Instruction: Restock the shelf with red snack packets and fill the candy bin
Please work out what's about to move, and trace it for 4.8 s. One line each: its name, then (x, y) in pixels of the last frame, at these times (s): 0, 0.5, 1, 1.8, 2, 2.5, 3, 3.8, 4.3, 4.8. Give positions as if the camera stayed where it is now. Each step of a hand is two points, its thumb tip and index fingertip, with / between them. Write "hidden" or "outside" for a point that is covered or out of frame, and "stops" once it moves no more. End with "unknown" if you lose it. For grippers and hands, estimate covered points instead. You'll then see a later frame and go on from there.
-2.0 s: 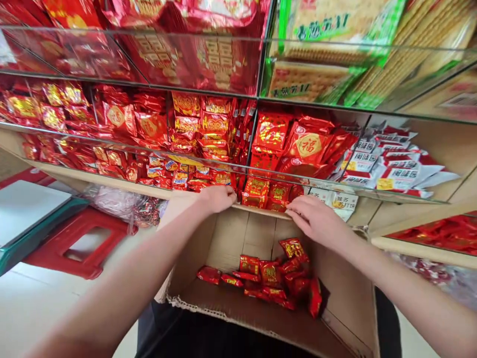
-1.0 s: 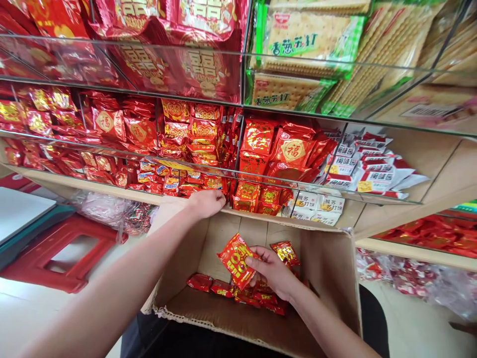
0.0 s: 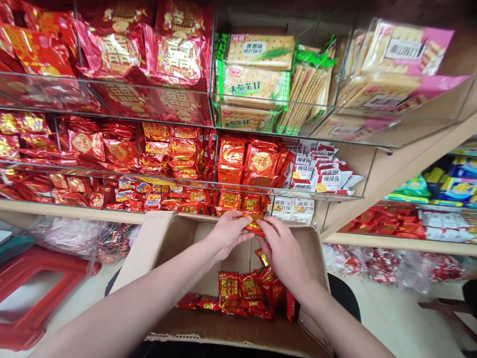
red and gold snack packet: (253, 225) (260, 201) (260, 202) (263, 203) (261, 198) (261, 198) (261, 198) (261, 198) hidden hidden
red and gold snack packet: (230, 286) (230, 286) (230, 286) (230, 286) (230, 286) (232, 284) (241, 265) (256, 237) (269, 204) (257, 200)
left hand: (252, 217)/(245, 212) (255, 196)/(257, 195) (249, 189)/(250, 189) (252, 191)/(252, 183) (259, 196)/(260, 189) (236, 277)/(240, 262) (240, 266)/(239, 266) (263, 238)/(257, 235) (262, 203)/(263, 205) (254, 197)/(254, 195)
right hand: (263, 237)/(257, 223) (272, 217)/(271, 220) (273, 218)/(271, 223) (273, 219)/(271, 224) (274, 220)/(272, 225) (272, 222)/(271, 225) (272, 222)/(270, 224) (266, 241)/(269, 246) (287, 222)/(286, 225) (288, 221)/(284, 222)

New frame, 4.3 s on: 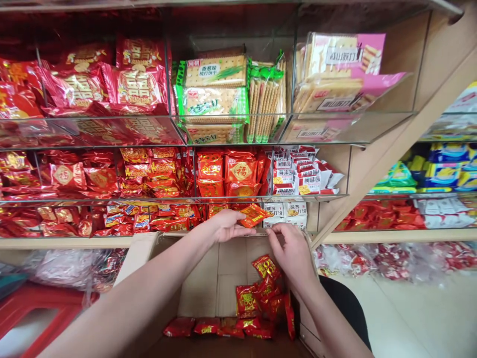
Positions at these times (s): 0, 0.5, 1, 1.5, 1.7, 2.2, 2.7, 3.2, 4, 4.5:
red and gold snack packet: (253, 215) (244, 211) (250, 215) hidden hidden hidden (243, 214) (243, 214) (243, 214) hidden
red and gold snack packet: (247, 300) (247, 300) (247, 300) (247, 300) (247, 300) (247, 300) (249, 297) (246, 298) (254, 260) (251, 213)
left hand: (246, 215)/(248, 217) (242, 208)/(241, 206) (240, 199)/(240, 197) (232, 201)/(236, 191) (231, 198)/(237, 189) (231, 199)/(240, 195) (244, 313)/(244, 295) (245, 296)/(245, 298) (248, 262)/(249, 256) (246, 212)/(245, 211)
right hand: (270, 232)/(271, 236) (273, 231)/(269, 232) (274, 232)/(269, 231) (274, 232)/(270, 232) (273, 233)/(270, 232) (273, 233)/(269, 233) (274, 234)/(271, 233) (273, 235)/(270, 233) (264, 252)/(267, 255) (272, 241)/(270, 239)

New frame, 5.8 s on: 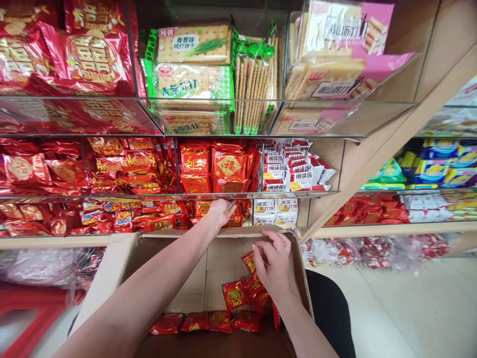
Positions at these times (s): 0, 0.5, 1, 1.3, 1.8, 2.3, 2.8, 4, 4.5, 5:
red and gold snack packet: (195, 322) (195, 322) (195, 322) (195, 322) (199, 322) (213, 293) (215, 266) (242, 204) stops
left hand: (231, 203)/(231, 193) (233, 204)/(232, 194) (232, 205)/(231, 195) (225, 226)/(233, 224) (198, 339)/(205, 322) (208, 284)/(216, 283) (207, 269)/(209, 256) (240, 198)/(240, 197) (239, 195)/(239, 194) (242, 198)/(239, 192)
right hand: (258, 248)/(255, 248) (257, 249)/(255, 249) (256, 250)/(254, 249) (255, 250)/(254, 250) (255, 254)/(253, 253) (232, 276)/(231, 261) (240, 260)/(231, 270) (233, 305)/(236, 297) stops

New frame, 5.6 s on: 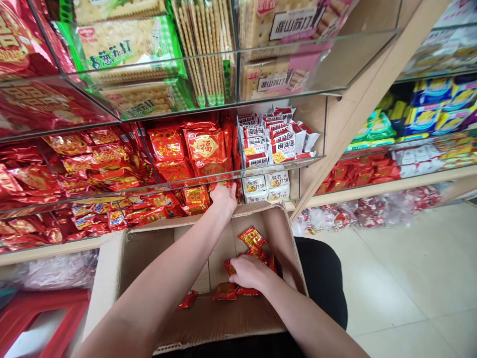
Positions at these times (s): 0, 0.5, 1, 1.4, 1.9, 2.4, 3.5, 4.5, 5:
left hand: (222, 184)/(218, 179) (221, 185)/(213, 173) (218, 176)/(219, 175) (212, 181)/(206, 174) (215, 181)/(204, 168) (219, 184)/(207, 170) (223, 182)/(223, 175) (216, 175)/(219, 176) (220, 184)/(217, 183)
right hand: (231, 280)/(234, 271) (231, 282)/(234, 272) (231, 282)/(233, 273) (231, 283)/(233, 273) (231, 282)/(234, 273) (232, 285)/(236, 275) (231, 294)/(234, 283) stops

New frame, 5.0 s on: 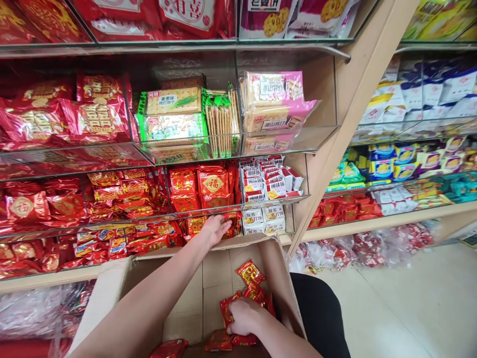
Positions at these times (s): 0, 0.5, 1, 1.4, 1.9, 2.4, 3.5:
red and gold snack packet: (230, 309) (222, 256) (221, 250) (229, 221) (237, 217) (234, 217) (232, 221)
left hand: (225, 216)/(223, 214) (205, 252)/(198, 252) (221, 247)/(221, 243) (224, 222)/(226, 220) (234, 219)/(237, 217) (233, 211)/(236, 213) (230, 214)/(230, 209)
right hand: (230, 339)/(234, 323) (235, 264)/(223, 274) (233, 259)/(234, 250) (256, 238)/(253, 236) stops

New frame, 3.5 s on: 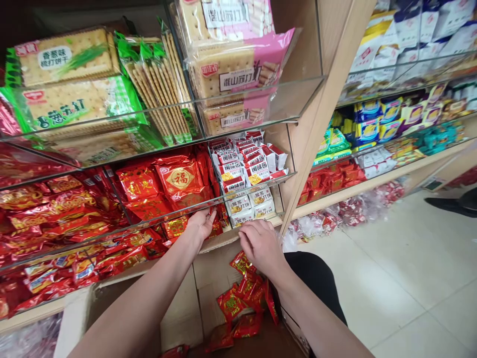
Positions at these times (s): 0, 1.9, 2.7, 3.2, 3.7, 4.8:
red and gold snack packet: (231, 303) (231, 303) (231, 303) (231, 303) (231, 303) (224, 295)
left hand: (210, 210)/(209, 205) (199, 206)/(201, 208) (201, 208)/(203, 209) unknown
right hand: (242, 235)/(239, 234) (240, 237)/(235, 234) (260, 239)/(247, 241) (253, 264)/(248, 268) stops

